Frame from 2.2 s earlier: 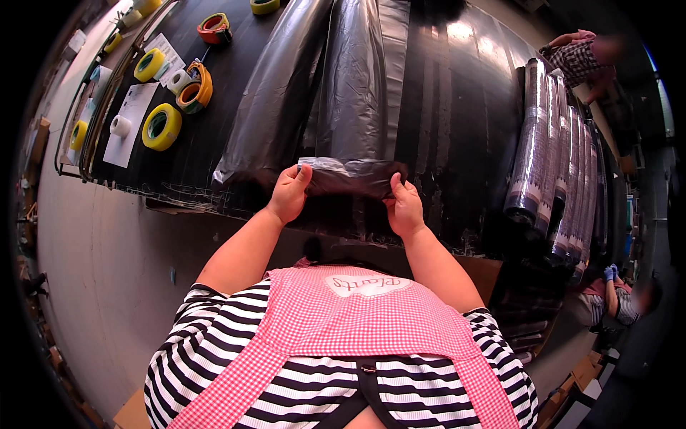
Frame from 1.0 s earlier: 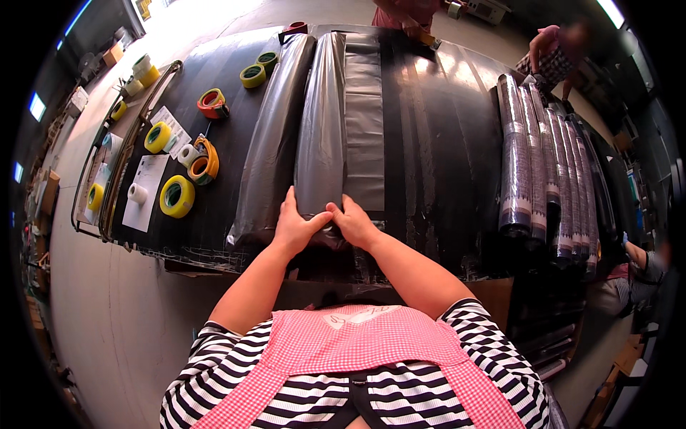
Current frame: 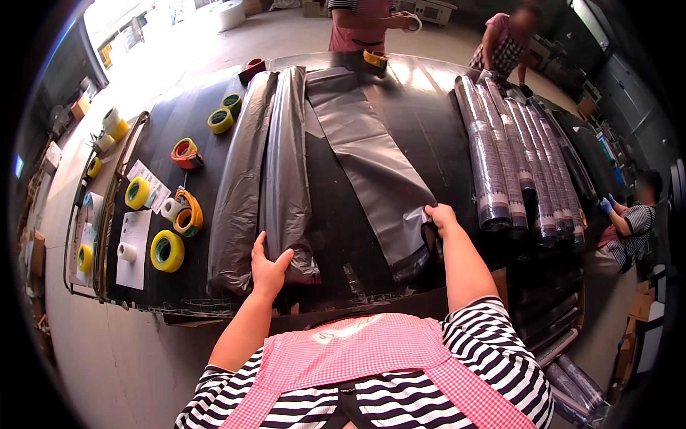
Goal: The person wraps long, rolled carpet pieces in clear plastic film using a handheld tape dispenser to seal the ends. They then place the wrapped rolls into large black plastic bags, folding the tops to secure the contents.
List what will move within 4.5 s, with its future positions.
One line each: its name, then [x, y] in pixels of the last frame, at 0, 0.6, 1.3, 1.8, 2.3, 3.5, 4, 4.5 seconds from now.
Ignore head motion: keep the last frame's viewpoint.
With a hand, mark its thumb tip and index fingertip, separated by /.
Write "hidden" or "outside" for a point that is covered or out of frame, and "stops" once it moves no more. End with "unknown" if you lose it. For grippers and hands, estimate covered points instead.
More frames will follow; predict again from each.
carpet roll in black plastic bag: [286, 166] [272, 171] stops
patterned carpet roll in clear film: [482, 148] [482, 148] [478, 150] [483, 191] [487, 221] [448, 333] [458, 286] [466, 228]
long black plastic bag: [370, 166] [400, 192] [403, 192] [391, 192] [392, 195] [392, 190] [406, 173] [417, 71]
stack of flat black plastic bags: [370, 166] [408, 192] [401, 201] stops
left hand: [288, 253]/[261, 234] [387, 281]/[391, 268] [407, 292]/[416, 270] [409, 294]/[414, 278] [412, 290]/[417, 272] [417, 258]/[420, 251] [441, 218]/[452, 214] [425, 99]/[429, 96]
right hand: [421, 207]/[419, 209] [450, 243]/[455, 239] [459, 197]/[482, 182] [477, 272]/[501, 237] [481, 243]/[490, 225] [470, 401]/[487, 376] [460, 365]/[471, 328] [430, 307]/[453, 267]

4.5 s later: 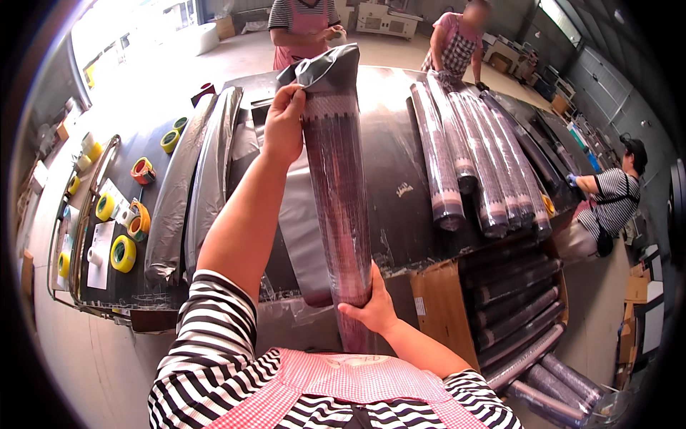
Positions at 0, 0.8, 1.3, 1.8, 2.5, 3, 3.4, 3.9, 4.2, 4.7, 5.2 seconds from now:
patterned carpet roll in clear film: [341, 209] [361, 203] [361, 203] [370, 210] [308, 213] [309, 204] hidden hidden hidden hidden hidden
long black plastic bag: [325, 73] [306, 108] [363, 150] [360, 155] [300, 177] [305, 162] [301, 190] [308, 213] [306, 217] [307, 221] [305, 215]
left hand: [300, 92]/[304, 88] [310, 155]/[316, 150] [332, 287]/[334, 281] [367, 236]/[337, 200] [351, 305]/[336, 281] [342, 290]/[309, 239] [300, 258]/[283, 249] [319, 332]/[300, 315] [362, 308]/[360, 300] [367, 306]/[366, 300] [254, 365]/[255, 353]
right hand: [342, 305]/[369, 263] [345, 165]/[339, 155] [405, 294]/[390, 284] [359, 256]/[369, 224] [350, 312]/[352, 280] [347, 288]/[343, 252] [343, 295]/[347, 295] [367, 301]/[371, 304] [373, 302]/[369, 304] [374, 301]/[370, 301] [383, 275]/[372, 264]

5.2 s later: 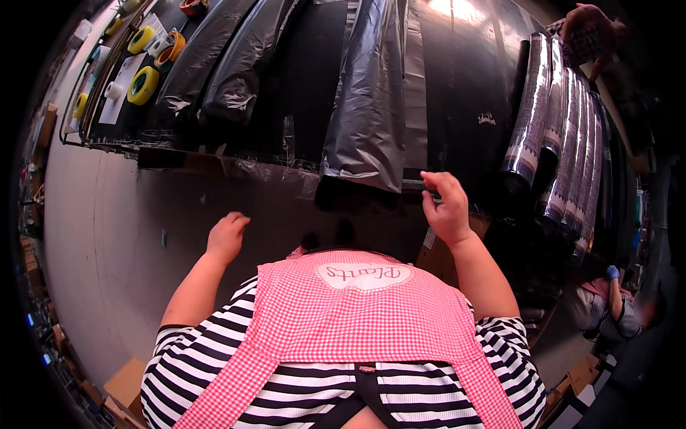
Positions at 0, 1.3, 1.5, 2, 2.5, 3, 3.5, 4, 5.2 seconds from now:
long black plastic bag: [370, 86] [369, 69] [370, 59] [374, 50] [374, 54] [381, 44] [341, 20] [318, 29] [312, 16]
stack of flat black plastic bags: [414, 91] [414, 91] [414, 91] [414, 91] [414, 91] [414, 91] [414, 91] [388, 50] [450, 91]
left hand: [241, 230]/[248, 217] [324, 180]/[327, 176] [335, 165]/[337, 160] [323, 122]/[339, 130] [330, 127]/[332, 135] [336, 120]/[330, 105] [331, 136]/[292, 85] [304, 130]/[301, 85] [406, 21]/[390, 23]
right hand: [425, 195]/[421, 176] [400, 191]/[397, 188] [401, 169]/[392, 165] [412, 129]/[404, 135] [397, 136]/[397, 148] [406, 118]/[412, 114] [332, 92]/[351, 74] [401, 116]/[412, 115] [504, 235]/[498, 226]

